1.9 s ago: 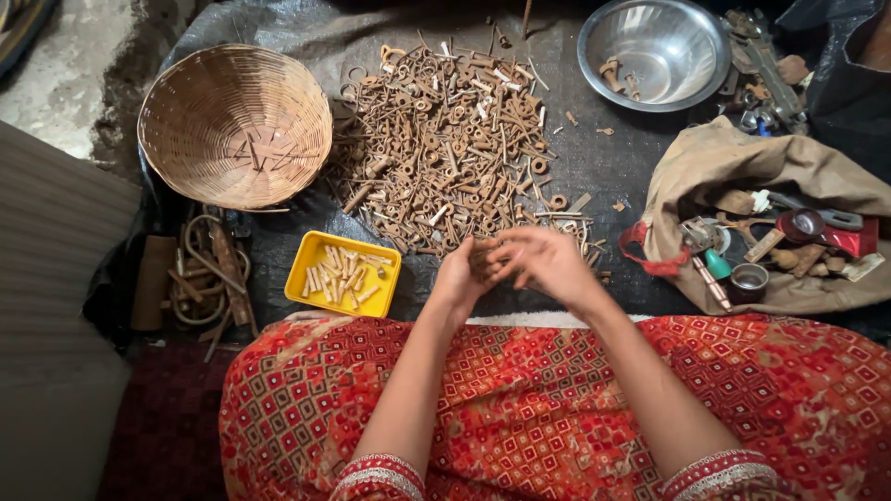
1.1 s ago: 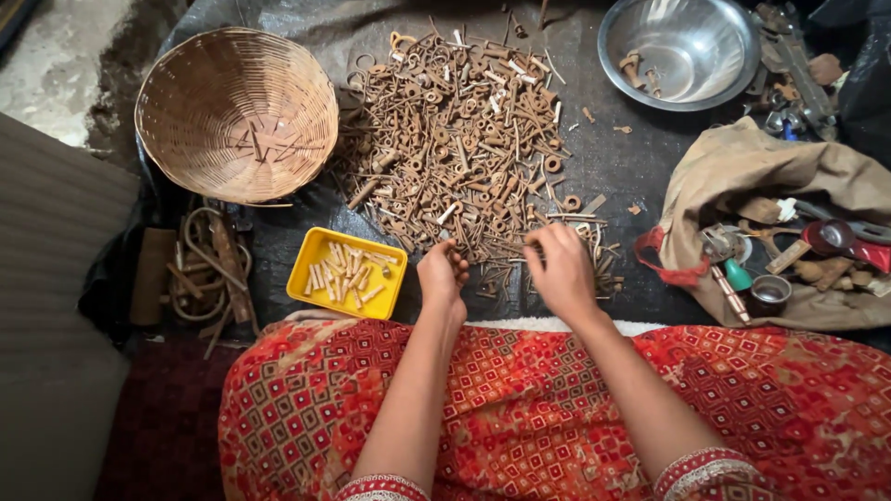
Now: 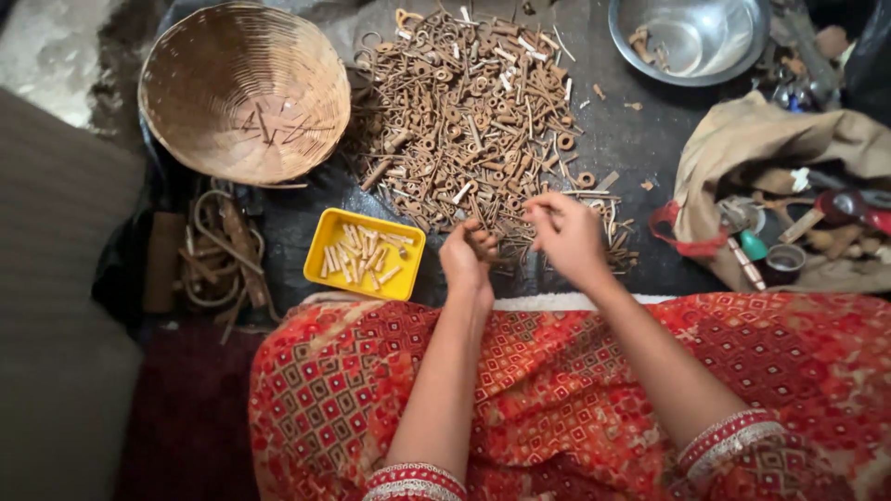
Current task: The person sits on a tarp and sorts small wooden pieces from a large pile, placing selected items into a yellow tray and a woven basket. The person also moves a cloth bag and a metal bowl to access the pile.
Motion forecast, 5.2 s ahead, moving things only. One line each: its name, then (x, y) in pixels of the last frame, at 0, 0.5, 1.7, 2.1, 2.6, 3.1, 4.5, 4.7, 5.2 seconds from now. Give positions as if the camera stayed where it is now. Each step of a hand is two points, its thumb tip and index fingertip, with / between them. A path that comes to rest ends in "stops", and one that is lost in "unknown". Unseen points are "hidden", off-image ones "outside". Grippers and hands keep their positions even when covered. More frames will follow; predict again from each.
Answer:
bunch of rusty nails: (480, 245) hidden (473, 246) (491, 255) (502, 246) (509, 247) (275, 142) stops
left hand: (459, 225)/(476, 223) (468, 224)/(478, 231) (466, 229)/(479, 220) (480, 229)/(503, 229) (478, 224)/(520, 226) (491, 224)/(517, 225) (503, 246)/(492, 234) (491, 232)/(487, 233) (473, 201)/(482, 204)
right hand: (532, 215)/(524, 211) (519, 259)/(515, 227) (517, 243)/(526, 236) (554, 220)/(544, 235) (589, 215)/(562, 219) (617, 191)/(571, 199) (539, 264)/(540, 263) (572, 238)/(569, 239) (574, 226)/(569, 224)

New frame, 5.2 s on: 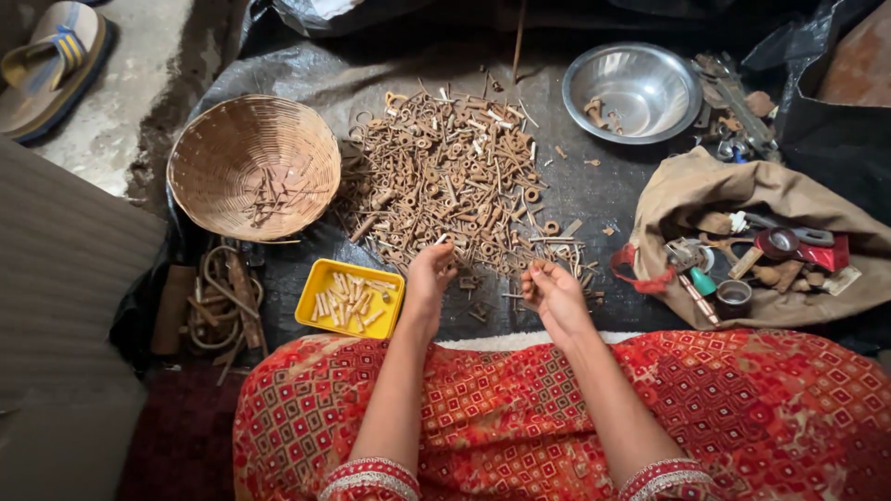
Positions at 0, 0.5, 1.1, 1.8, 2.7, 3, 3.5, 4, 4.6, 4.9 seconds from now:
bunch of rusty nails: (535, 278) (586, 273) hidden hidden (494, 292) (486, 290) (378, 247) (266, 202) hidden hidden
left hand: (438, 248)/(448, 250) (456, 273)/(463, 263) (445, 253)/(451, 253) (459, 270)/(471, 267) (461, 258)/(511, 264) (469, 267)/(497, 268) (227, 216)/(255, 184) (435, 231)/(446, 231) (476, 298)/(479, 296) (479, 304)/(481, 301)
right hand: (536, 269)/(532, 267) (598, 262)/(590, 254) (525, 290)/(545, 275) (518, 292)/(526, 290) (560, 241)/(527, 246) (572, 241)/(535, 243) (563, 261)/(544, 266) (514, 285)/(520, 273) (520, 307)/(522, 291) (544, 325)/(541, 302)

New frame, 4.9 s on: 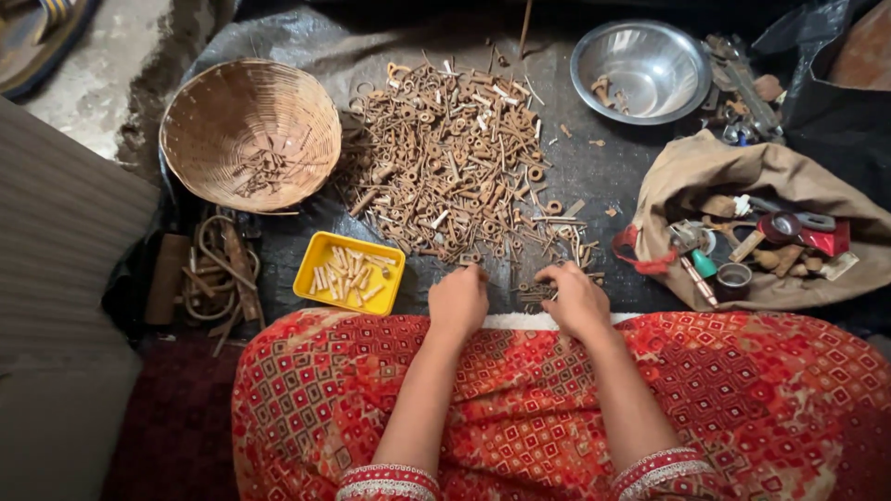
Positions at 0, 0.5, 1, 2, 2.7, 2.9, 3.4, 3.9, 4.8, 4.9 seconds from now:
bunch of rusty nails: hidden hidden (552, 280) (546, 250) (570, 250) (565, 263) (549, 269) (524, 276) (513, 276) (507, 276)
left hand: (480, 283)/(482, 280) (507, 291)/(509, 284) (497, 263)/(497, 261) (466, 234)/(494, 239) (441, 223)/(508, 217) (442, 225)/(509, 220) (462, 232)/(519, 246) (497, 244)/(534, 260) (495, 256)/(525, 263) (494, 252)/(524, 261)
right hand: (545, 305)/(543, 282) (535, 311)/(535, 299) (544, 274)/(546, 272) (569, 247)/(539, 236) (597, 236)/(564, 230) (567, 241)/(555, 238) (520, 265)/(514, 256) (535, 257)/(513, 257) (579, 238)/(511, 252) (601, 236)/(533, 243)

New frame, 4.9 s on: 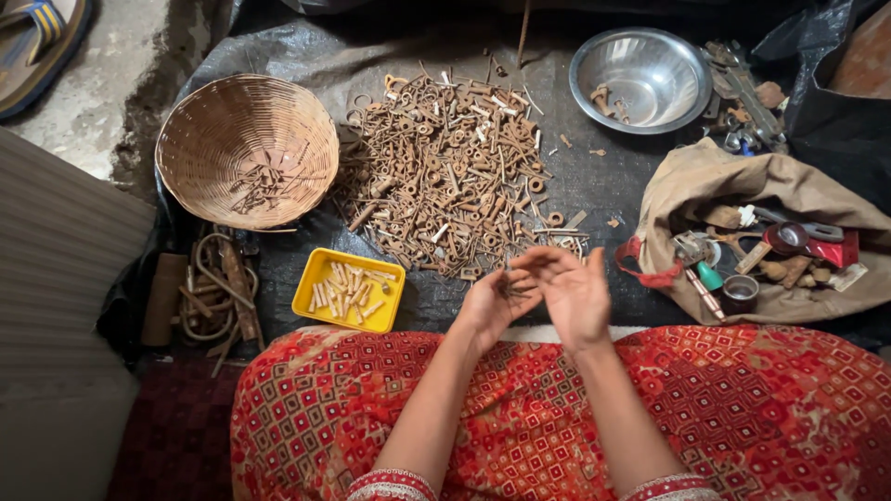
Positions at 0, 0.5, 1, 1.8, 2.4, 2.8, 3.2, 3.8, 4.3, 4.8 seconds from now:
bunch of rusty nails: (510, 289) (258, 184) hidden hidden hidden hidden hidden hidden hidden hidden
bunch of rusty nails: hidden hidden hidden hidden hidden hidden (445, 259) (448, 264) (479, 269) (437, 241)
left hand: (497, 264)/(527, 273) (322, 198)/(332, 174) (353, 180)/(368, 185) (481, 254)/(466, 232) (470, 249)/(467, 248) (461, 230)/(468, 236) (443, 249)/(451, 246) (436, 251)/(454, 245) (460, 252)/(488, 254) (418, 224)/(423, 215)
right hand: (605, 249)/(535, 256) (619, 252)/(566, 252) (596, 255)/(557, 257) (566, 262)/(536, 267) (532, 260)/(524, 259) (523, 256)/(530, 254) (492, 255)/(497, 242) (499, 259)/(507, 258) (508, 275)/(508, 270) (538, 268)/(533, 265)

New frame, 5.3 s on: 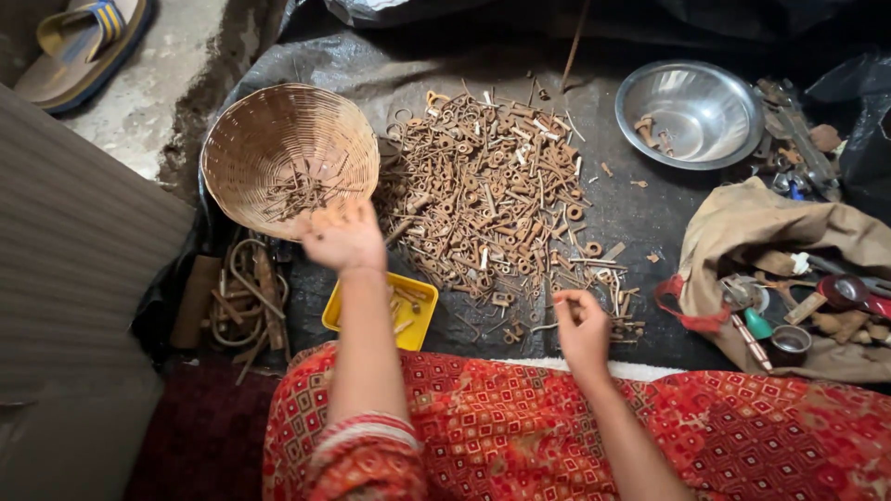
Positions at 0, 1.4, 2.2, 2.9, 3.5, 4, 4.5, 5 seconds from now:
bunch of rusty nails: hidden hidden hidden (534, 319) (532, 313) (517, 311) (519, 309) (440, 236)
left hand: (303, 204)/(325, 193) (495, 313)/(496, 307) (493, 314)/(492, 311) (525, 297)/(536, 297) (522, 307)/(537, 287) (506, 284)/(534, 294) (498, 274)/(541, 283) (398, 236)/(436, 205)
right hand: (557, 300)/(555, 298) (532, 307)/(528, 283) (532, 303)/(533, 299) (544, 319)/(535, 326) (548, 310)/(538, 307) (612, 283)/(556, 279) (610, 289)/(587, 285) (603, 295)/(581, 292)

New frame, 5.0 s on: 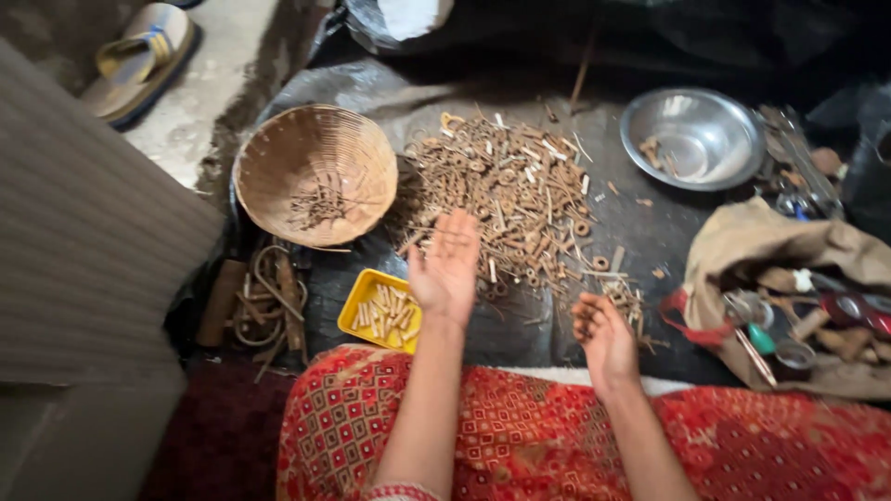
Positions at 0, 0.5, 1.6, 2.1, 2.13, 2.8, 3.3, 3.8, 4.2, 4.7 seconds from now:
bunch of rusty nails: (450, 242) (328, 206) hidden hidden hidden hidden hidden hidden hidden hidden
bunch of rusty nails: hidden hidden (471, 312) (496, 320) (501, 320) (476, 324) (476, 323) (488, 319) (475, 321) (478, 320)
left hand: (410, 241)/(447, 213) (325, 233)/(343, 199) (465, 290)/(473, 288) (491, 299)/(509, 298) (492, 298)/(510, 299) (462, 302)/(472, 300) (463, 302)/(475, 299) (458, 292)/(496, 288) (454, 297)/(476, 301) (459, 296)/(482, 299)
right hand: (606, 301)/(585, 299) (602, 304)/(579, 302) (542, 322)/(548, 324) (534, 315)/(538, 313) (531, 315)/(534, 312) (532, 310)/(536, 311) (510, 311)/(515, 307) (541, 301)/(547, 301) (571, 303)/(569, 296) (544, 322)/(540, 315)

